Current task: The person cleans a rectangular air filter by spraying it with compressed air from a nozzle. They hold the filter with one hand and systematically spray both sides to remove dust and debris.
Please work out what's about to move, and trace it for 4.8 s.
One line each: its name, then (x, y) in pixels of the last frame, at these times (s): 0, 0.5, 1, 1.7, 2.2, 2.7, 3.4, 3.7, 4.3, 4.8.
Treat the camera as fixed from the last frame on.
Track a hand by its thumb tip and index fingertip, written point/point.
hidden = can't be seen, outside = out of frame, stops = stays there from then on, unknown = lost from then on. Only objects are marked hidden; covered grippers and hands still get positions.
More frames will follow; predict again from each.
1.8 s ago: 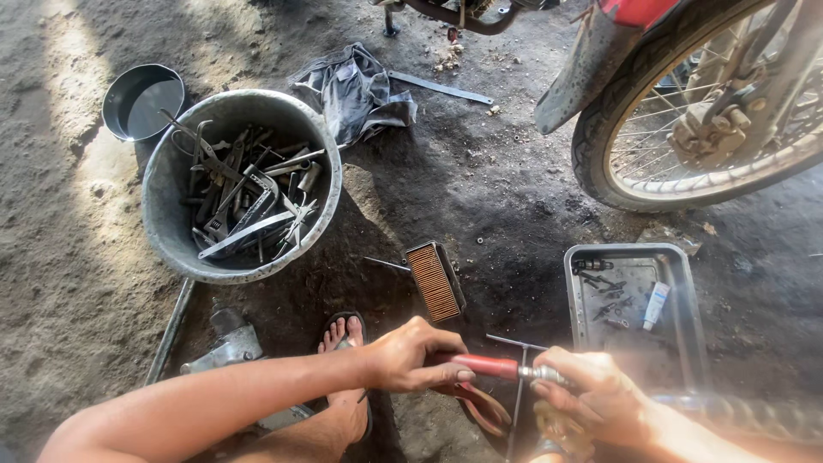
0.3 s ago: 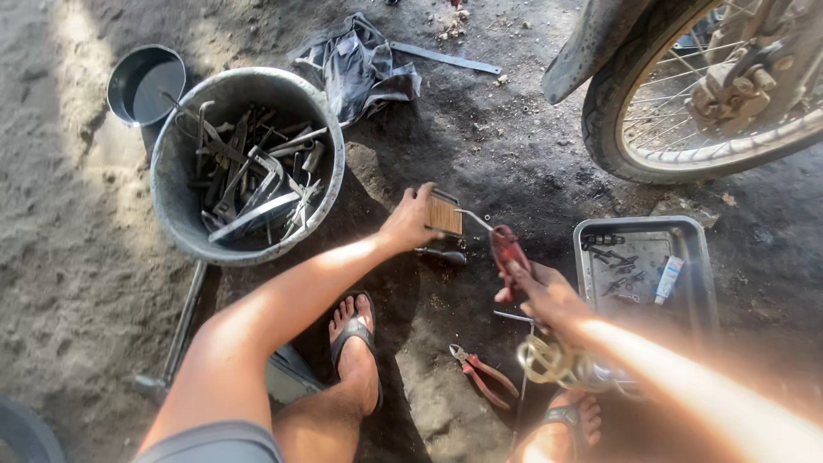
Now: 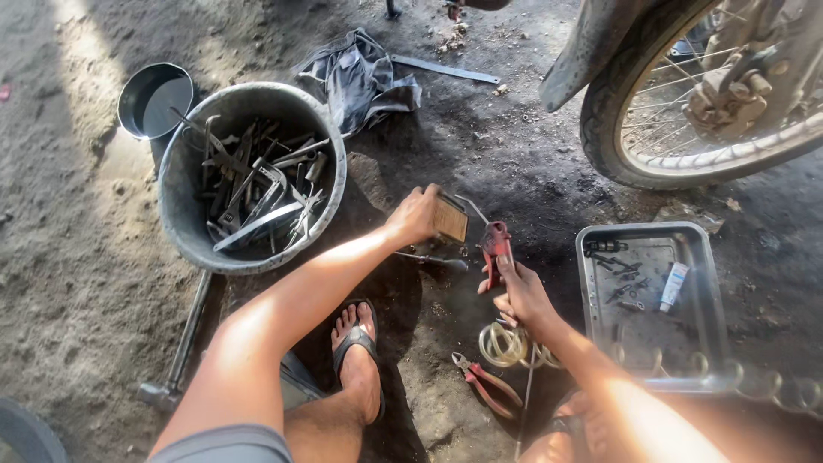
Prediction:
red air blow gun with coiled hose: (498, 251) (489, 251) (483, 252) (493, 264) (487, 269) (487, 273) (477, 269) (491, 260) (472, 262) (476, 270)
right hand: (500, 253)/(486, 271) (487, 256)/(477, 275) (484, 261)/(474, 276) (492, 273)/(487, 291) (485, 276)/(477, 296) (483, 281)/(476, 300) (475, 278)/(467, 299) (480, 271)/(475, 291) (461, 277)/(462, 296) (469, 290)/(471, 307)

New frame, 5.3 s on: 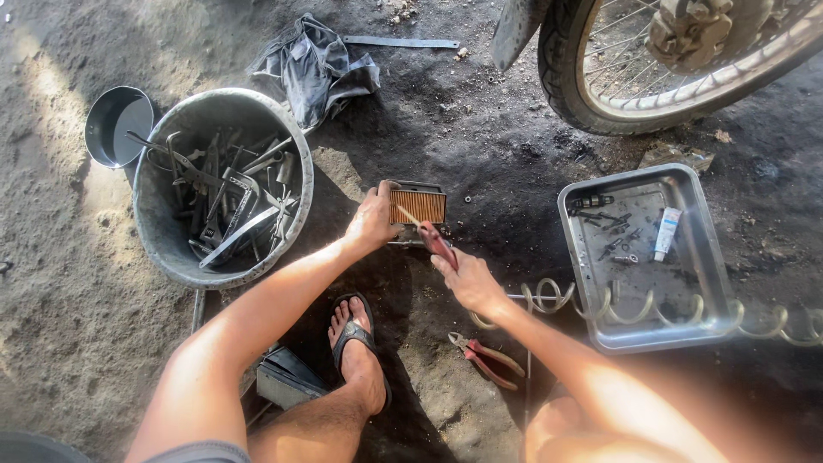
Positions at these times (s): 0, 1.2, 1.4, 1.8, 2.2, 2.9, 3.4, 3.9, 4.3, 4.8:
red air blow gun with coiled hose: (436, 243) (476, 244) (445, 244) (463, 239) (448, 246) (459, 256) (448, 249) (461, 257) (470, 250) (476, 251)
right hand: (432, 265)/(439, 274) (465, 257)/(467, 277) (437, 253)/(441, 276) (453, 253)/(456, 273) (442, 260)/(445, 279) (452, 272)/(457, 293) (442, 269)/(448, 283) (457, 278)/(465, 292) (464, 271)/(469, 288) (466, 273)/(472, 287)

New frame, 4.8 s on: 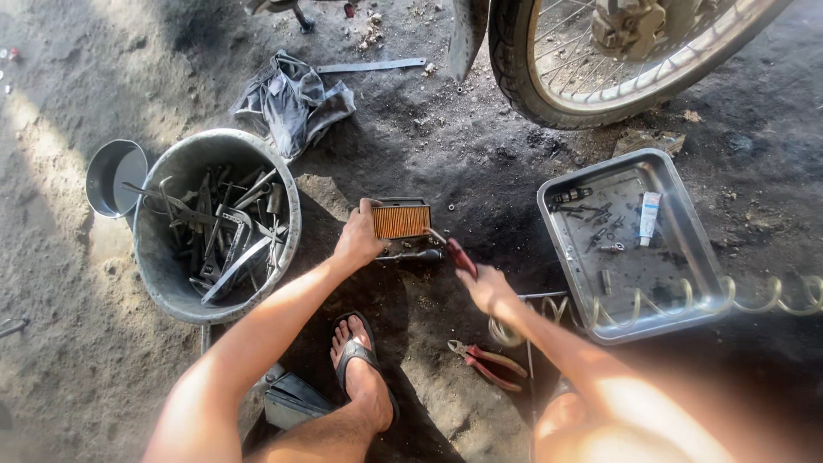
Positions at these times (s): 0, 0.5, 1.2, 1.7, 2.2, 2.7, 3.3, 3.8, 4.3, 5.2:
red air blow gun with coiled hose: (460, 257) (474, 241) (452, 258) (435, 257) (429, 273) (443, 267) (448, 258) (437, 249) (432, 247) (453, 255)
left hand: (390, 245)/(376, 208) (392, 222)/(381, 205) (393, 252)/(381, 191) (393, 253)/(388, 186) (392, 252)/(389, 201) (389, 252)/(383, 207) (390, 250)/(386, 202) (388, 247)/(392, 195) stops
right hand: (452, 280)/(461, 293) (464, 261)/(469, 274) (449, 274)/(458, 292) (431, 272)/(436, 292) (428, 289)/(434, 309) (438, 285)/(443, 306) (446, 274)/(454, 291) (439, 270)/(449, 271) (449, 265)/(450, 265) (465, 271)/(469, 263)

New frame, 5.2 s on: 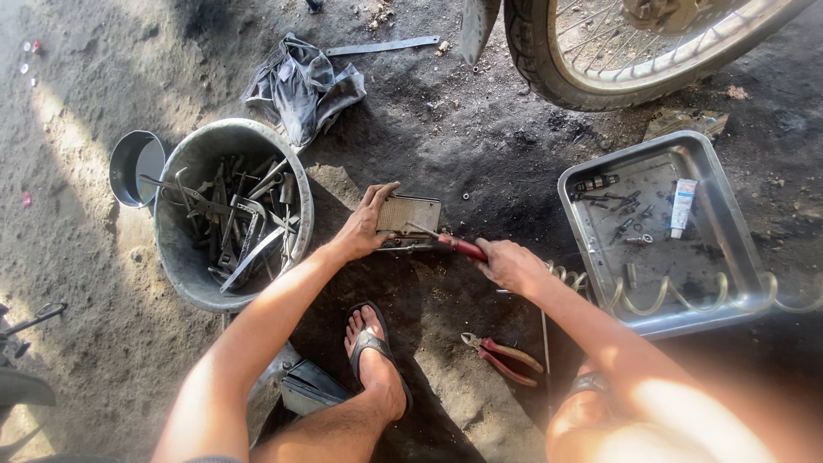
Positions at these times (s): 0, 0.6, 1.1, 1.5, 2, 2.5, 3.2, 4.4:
red air blow gun with coiled hose: (465, 248) (477, 241) (479, 240) (483, 242) (478, 251) (457, 249) (451, 236) (496, 227)
left hand: (394, 237)/(399, 181) (395, 236)/(397, 179) (395, 235)/(396, 177) (395, 236)/(396, 176) (393, 235)/(396, 177) (396, 236)/(392, 178) (395, 239)/(391, 183) (395, 222)/(383, 227)
right hand: (478, 265)/(483, 256) (489, 258)/(494, 251) (489, 259)/(495, 250) (493, 260)/(498, 255) (487, 270)/(494, 269) (453, 269)/(463, 285) (445, 258)/(449, 273) (491, 241)/(486, 246)

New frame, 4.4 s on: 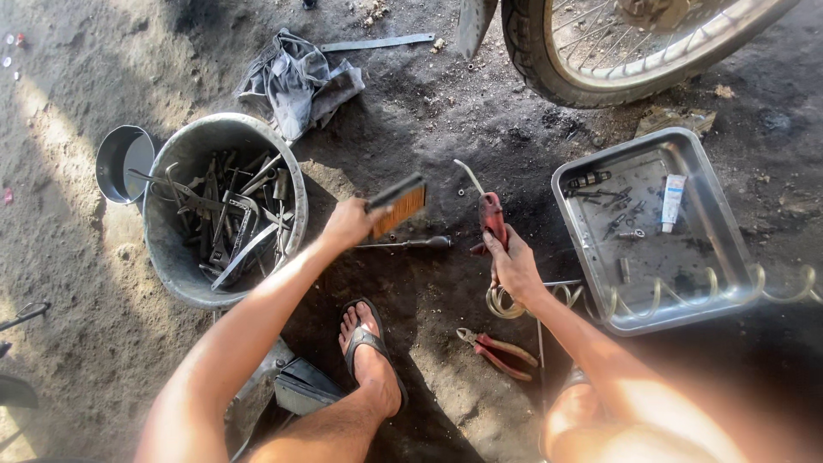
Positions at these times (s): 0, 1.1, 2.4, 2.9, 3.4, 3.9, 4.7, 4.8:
rectangular orange pleated air filter: (396, 206) (408, 213) stops
red air blow gun with coiled hose: (492, 221) (472, 228) (452, 255) (467, 252) (455, 261) (457, 255) (442, 271) (453, 248)
left hand: (391, 217)/(379, 222) (394, 204)/(382, 203) (403, 216)/(376, 204) (399, 213)/(377, 206) (406, 217)/(384, 206) stops
right hand: (487, 236)/(482, 241) (467, 238)/(468, 253) (441, 264)/(452, 285) (458, 271)/(464, 281) (447, 280)/(459, 295) (450, 279)/(462, 291) (440, 290)/(444, 302) (443, 268)/(456, 285)

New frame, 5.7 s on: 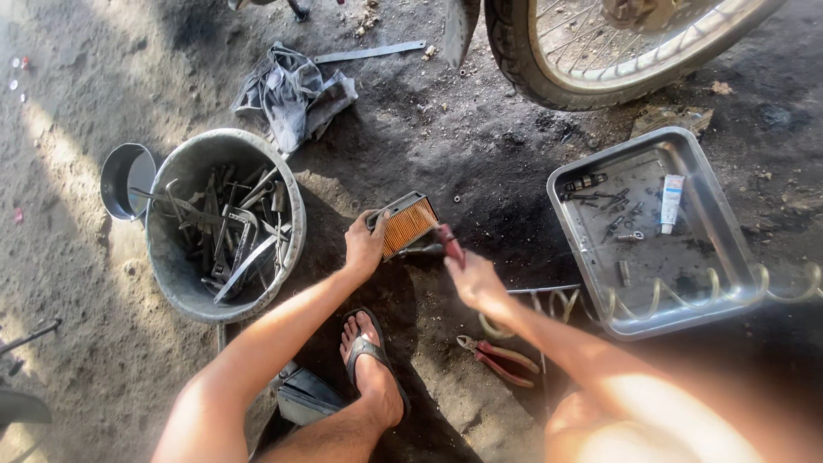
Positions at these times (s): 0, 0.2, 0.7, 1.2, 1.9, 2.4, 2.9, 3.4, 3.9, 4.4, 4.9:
red air blow gun with coiled hose: (451, 246) (457, 241) (449, 249) (435, 258) (443, 248) (444, 267) (430, 259) (430, 276) (434, 272) (444, 259) (456, 264)
right hand: (438, 269)/(445, 277) (444, 260)/(450, 269) (437, 275)/(446, 286) (435, 277)/(443, 289) (441, 273)/(451, 273) (445, 291)/(453, 293) (431, 279)/(441, 286) (434, 292)/(442, 303) (437, 292)/(447, 299) (444, 281)/(453, 290) (456, 288)/(465, 294)

